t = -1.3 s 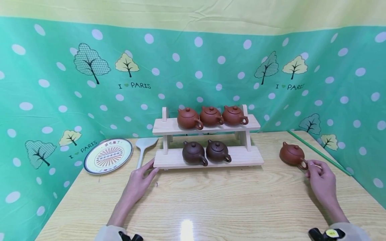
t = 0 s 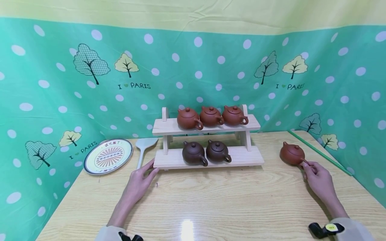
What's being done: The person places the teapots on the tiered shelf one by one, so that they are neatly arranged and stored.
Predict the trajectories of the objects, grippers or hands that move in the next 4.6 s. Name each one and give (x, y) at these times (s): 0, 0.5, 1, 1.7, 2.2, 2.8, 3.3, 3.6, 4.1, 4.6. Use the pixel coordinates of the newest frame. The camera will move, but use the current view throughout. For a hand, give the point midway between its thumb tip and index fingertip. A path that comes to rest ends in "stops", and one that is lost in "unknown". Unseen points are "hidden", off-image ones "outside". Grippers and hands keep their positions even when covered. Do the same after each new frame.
reddish-brown clay teapot: (292, 155) (293, 155) (293, 157) (291, 157) (288, 155) (281, 153) (275, 152) (272, 152) (264, 153) (257, 152)
right hand: (304, 165) (305, 166) (307, 166) (306, 166) (303, 164) (295, 163) (289, 162) (287, 162) (279, 163) (270, 162)

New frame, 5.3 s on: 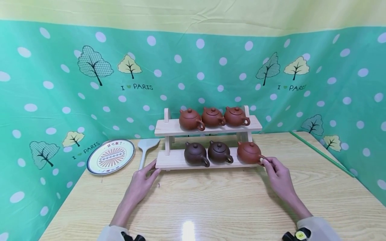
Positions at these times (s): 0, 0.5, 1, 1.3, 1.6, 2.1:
right hand: (262, 162) (257, 162) (255, 162) stops

